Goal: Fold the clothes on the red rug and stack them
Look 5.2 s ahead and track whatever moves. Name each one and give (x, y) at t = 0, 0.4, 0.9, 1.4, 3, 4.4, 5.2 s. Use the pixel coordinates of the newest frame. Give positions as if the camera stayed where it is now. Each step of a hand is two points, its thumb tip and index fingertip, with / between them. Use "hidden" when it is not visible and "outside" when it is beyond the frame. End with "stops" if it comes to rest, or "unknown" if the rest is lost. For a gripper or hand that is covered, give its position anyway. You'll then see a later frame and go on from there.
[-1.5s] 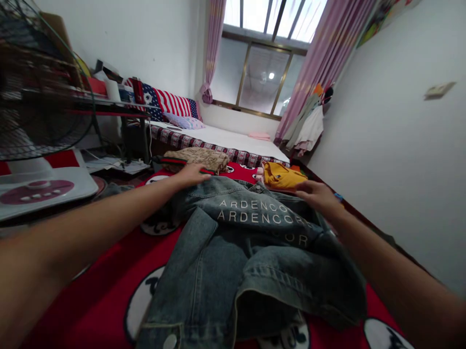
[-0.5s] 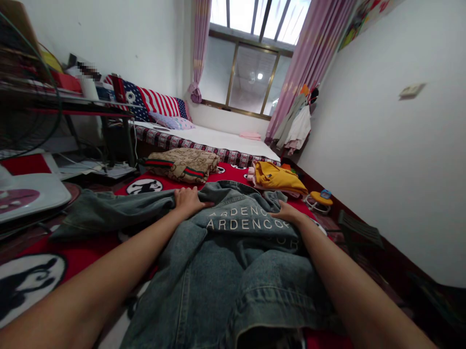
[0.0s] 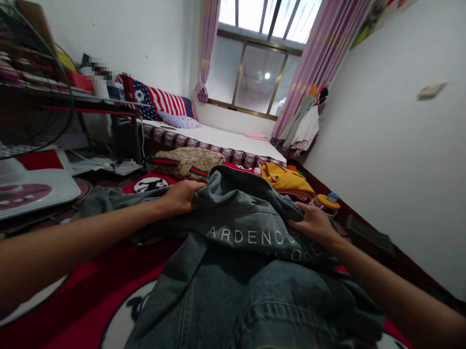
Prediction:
blue denim jacket: (244, 257) (238, 241) (231, 244) (245, 230) (230, 243) (224, 225) (224, 225)
right hand: (286, 217)/(285, 209) (287, 175)/(300, 157) (310, 252)/(315, 238) (340, 232)/(331, 223) (348, 328)/(319, 295) (245, 221)/(246, 211) (236, 212)/(230, 206)

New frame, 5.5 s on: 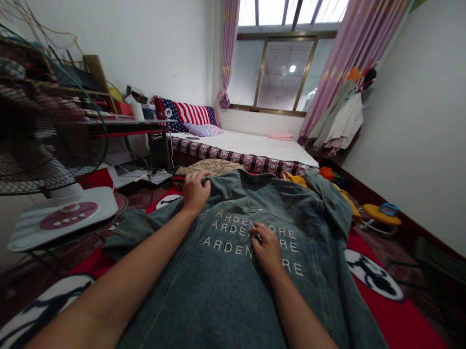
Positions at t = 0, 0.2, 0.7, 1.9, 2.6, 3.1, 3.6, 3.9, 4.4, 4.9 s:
blue denim jacket: (239, 254) (239, 254) (240, 249) (240, 253) (240, 253) (240, 253) (243, 259) (246, 264) (246, 269) (260, 287)
left hand: (209, 184)/(210, 177) (198, 189)/(190, 184) (198, 161)/(196, 159) (239, 211)/(240, 195) unknown
right hand: (255, 239)/(249, 233) (255, 238)/(249, 233) (252, 238)/(247, 231) (249, 238)/(245, 231) (262, 232)/(266, 221) (265, 232)/(266, 225) (267, 231)/(266, 224) (262, 227)/(258, 215) (252, 237)/(246, 221) (267, 222)/(279, 204)

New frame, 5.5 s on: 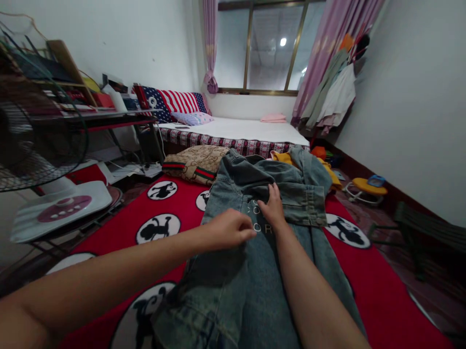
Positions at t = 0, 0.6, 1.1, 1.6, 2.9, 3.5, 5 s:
blue denim jacket: (258, 238) (253, 221) (257, 217) (255, 219) (261, 224) (240, 233) (254, 238)
left hand: (253, 233)/(250, 232) (239, 206)/(232, 192) (239, 206)/(232, 193) (240, 207)/(234, 192) stops
right hand: (260, 200)/(267, 184) (251, 187)/(246, 180) (222, 164)/(229, 154) (239, 151)/(237, 149) (257, 180)/(256, 182) (251, 270)/(206, 257) (219, 257)/(216, 259)

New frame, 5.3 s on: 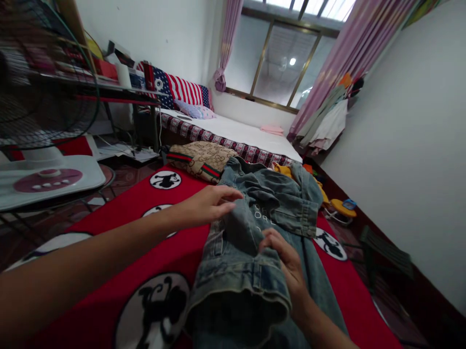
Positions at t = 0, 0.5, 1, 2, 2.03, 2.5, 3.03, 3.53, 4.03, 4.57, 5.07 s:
blue denim jacket: (266, 242) (261, 242) (258, 231) (260, 236) (260, 236) (257, 232) (261, 227) (263, 227) (261, 230) (258, 241) (258, 241)
left hand: (238, 207)/(245, 202) (249, 220)/(245, 199) (249, 227)/(245, 206) (247, 215)/(245, 196) (247, 211)/(243, 191) (242, 196)/(241, 196) (243, 172)/(237, 165) (241, 164)/(243, 163) (238, 167)/(243, 160) (233, 201)/(235, 183) (245, 213)/(240, 195)
right hand: (263, 252)/(260, 262) (260, 216)/(259, 209) (253, 190)/(249, 188) (356, 179)/(353, 183) (362, 175)/(359, 179) (292, 187)/(290, 197) (201, 262)/(199, 239) (200, 267)/(196, 251) (203, 264)/(197, 251) (242, 218)/(236, 217) (251, 211)/(248, 200)

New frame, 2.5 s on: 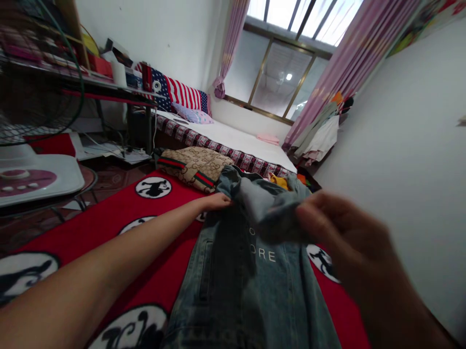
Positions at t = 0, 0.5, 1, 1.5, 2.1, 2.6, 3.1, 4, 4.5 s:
blue denim jacket: (251, 254) (256, 246) (257, 244) (255, 247) (252, 260) stops
left hand: (237, 208)/(235, 208) (239, 182)/(232, 174) (237, 174)/(238, 172) (234, 176)/(239, 169) (226, 213)/(230, 194) (239, 227)/(234, 206) (240, 227)/(234, 207) (240, 229)/(235, 209) (240, 231)/(238, 212)
right hand: (296, 213)/(293, 223) (185, 292)/(186, 261) (184, 298)/(180, 276) (187, 294)/(182, 277) (236, 237)/(229, 235) (245, 225)/(243, 213) (259, 301)/(236, 296) unknown

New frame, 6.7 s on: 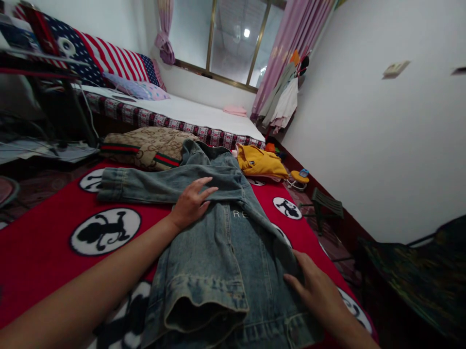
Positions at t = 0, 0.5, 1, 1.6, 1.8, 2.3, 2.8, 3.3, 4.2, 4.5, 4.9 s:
blue denim jacket: (226, 233) (217, 230) (214, 225) (215, 231) (221, 230) (223, 231) (206, 228) (208, 210) (205, 203) (202, 203) (201, 203)
left hand: (208, 199)/(215, 190) (182, 212)/(174, 212) (179, 214)/(173, 209) (201, 248)/(205, 220) (198, 250)/(205, 222) (187, 176)/(196, 178) (175, 157)/(183, 159) (226, 217)/(229, 213) (228, 219)/(230, 212) (219, 188)/(226, 182) (185, 153)/(183, 151)
right hand: (287, 272)/(283, 251) (239, 249)/(237, 236) (197, 248)/(204, 229) (227, 268)/(225, 246) (274, 260)/(274, 237) (292, 261)/(286, 258) (222, 284)/(207, 261) (231, 215)/(223, 215) (229, 161)/(228, 164) (230, 165)/(230, 166) (230, 164)/(229, 165)

